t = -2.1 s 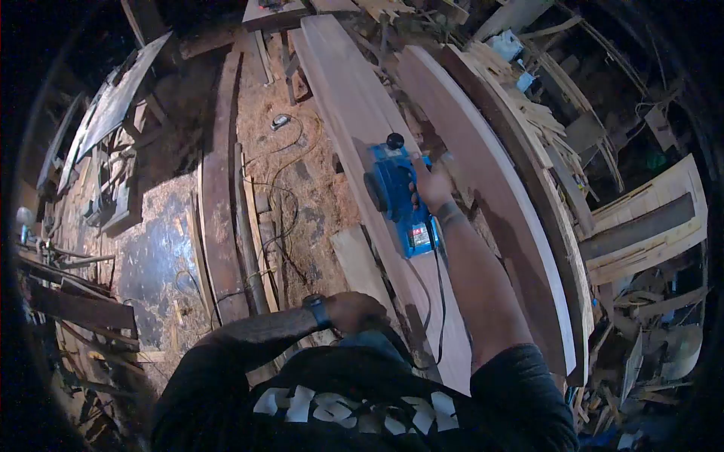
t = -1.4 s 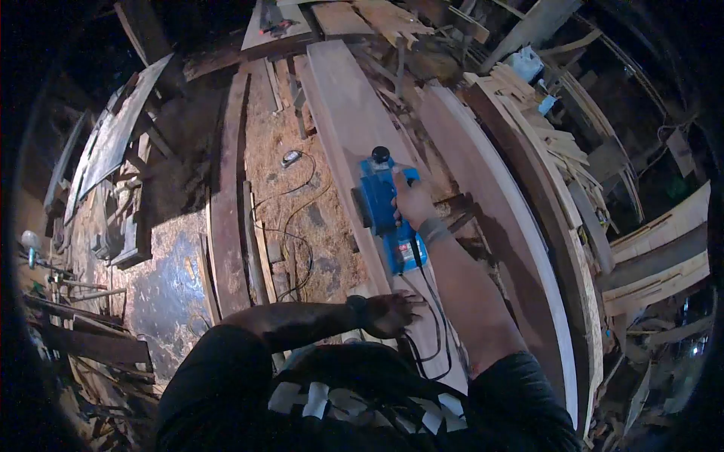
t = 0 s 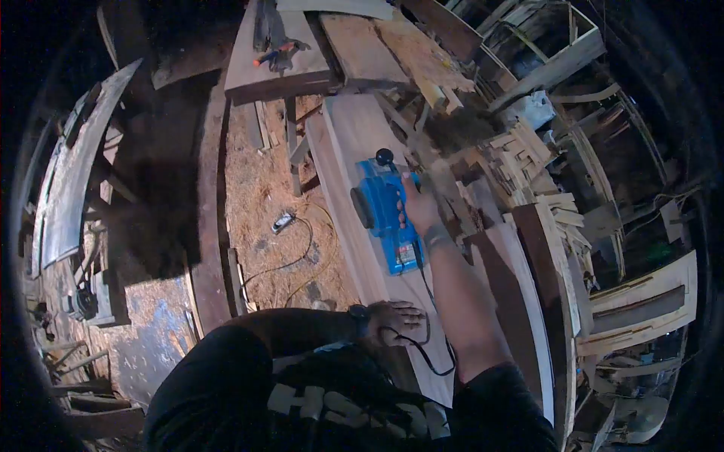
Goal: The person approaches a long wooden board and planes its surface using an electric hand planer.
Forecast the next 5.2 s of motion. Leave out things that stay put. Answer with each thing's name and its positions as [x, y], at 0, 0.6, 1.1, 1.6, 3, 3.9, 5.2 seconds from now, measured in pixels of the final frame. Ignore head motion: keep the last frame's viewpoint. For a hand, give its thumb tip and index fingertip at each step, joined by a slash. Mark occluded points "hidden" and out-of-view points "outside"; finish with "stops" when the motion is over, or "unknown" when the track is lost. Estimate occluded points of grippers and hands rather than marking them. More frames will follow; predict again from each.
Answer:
blue electric hand planer: [390, 210] [362, 141] [345, 94] [347, 77] hidden hidden outside
black power cord: [421, 350] [403, 277] [377, 198] [368, 190] outside outside outside
left hand: [403, 346]/[420, 327] [386, 278]/[403, 258] [362, 199]/[377, 181] [353, 189]/[370, 183] outside outside outside
right hand: [406, 173]/[403, 195] [366, 111]/[372, 130] [349, 68]/[356, 86] [360, 64]/[360, 73] [245, 437]/[237, 434] outside outside

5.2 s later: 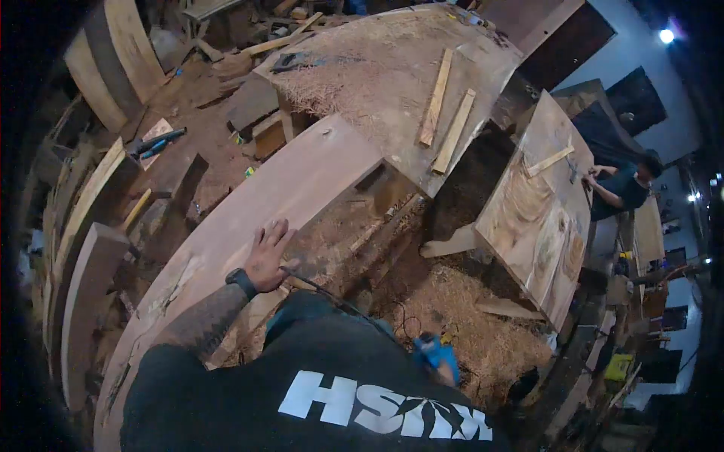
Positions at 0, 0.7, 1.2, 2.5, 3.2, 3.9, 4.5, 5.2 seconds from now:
blue electric hand planer: [437, 357] [411, 134] [381, 115] [316, 140] [247, 208] [178, 292] [148, 344] [120, 385]
black power cord: [334, 299] [357, 235] [371, 170] [361, 174] [363, 137] [289, 178] [228, 261] [174, 290]
left hand: [296, 261]/[291, 228] [285, 232]/[288, 221] [314, 188]/[310, 193] [340, 212]/[331, 208] [354, 174]/[351, 164] [289, 205]/[262, 206] [210, 289]/[194, 293] [186, 313]/[169, 307]
right hand: [425, 362]/[434, 352] [430, 133]/[427, 129] [412, 99]/[402, 101] [334, 122]/[336, 121] [227, 206]/[241, 199] [147, 301]/[164, 288] [118, 351]/[130, 339] [102, 394]/[110, 383]

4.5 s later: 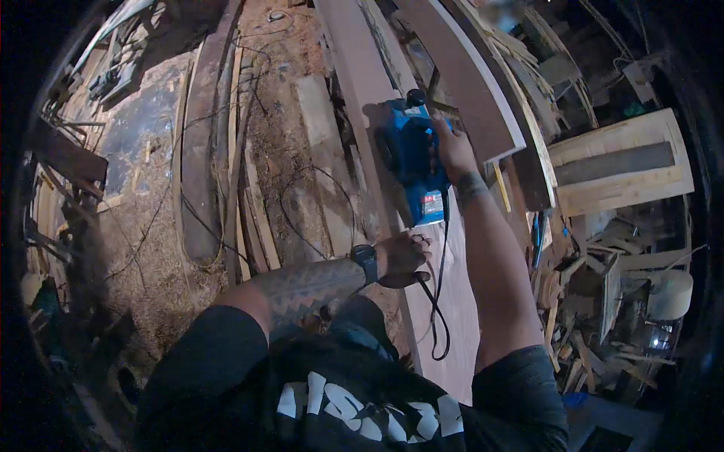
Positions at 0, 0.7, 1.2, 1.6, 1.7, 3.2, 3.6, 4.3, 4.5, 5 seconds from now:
blue electric hand planer: [415, 158] [391, 65] [376, 29] outside outside outside outside outside stops
black power cord: [439, 316] [440, 228] [420, 178] [392, 93] [383, 74] outside outside outside stops
left hand: [424, 278]/[428, 253] [411, 222]/[425, 203] [398, 174]/[412, 166] [373, 93]/[383, 91] [360, 73]/[367, 76] outside outside outside stops
right hand: [435, 116]/[432, 138] [398, 31]/[398, 51] [380, 1]/[381, 18] outside outside outside outside outside stops

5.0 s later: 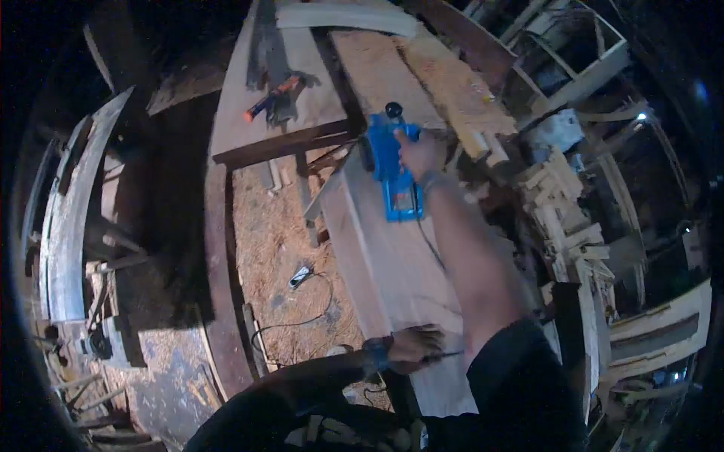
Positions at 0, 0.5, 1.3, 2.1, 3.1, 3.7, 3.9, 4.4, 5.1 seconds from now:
blue electric hand planer: [395, 164] [532, 418] outside outside hidden hidden hidden hidden hidden
black power cord: [450, 355] outside hidden hidden hidden hidden hidden hidden hidden
left hand: [435, 363]/[442, 354] [475, 398]/[469, 398] outside unknown
right hand: [397, 130]/[402, 140] [525, 438]/[539, 427] outside outside unknown

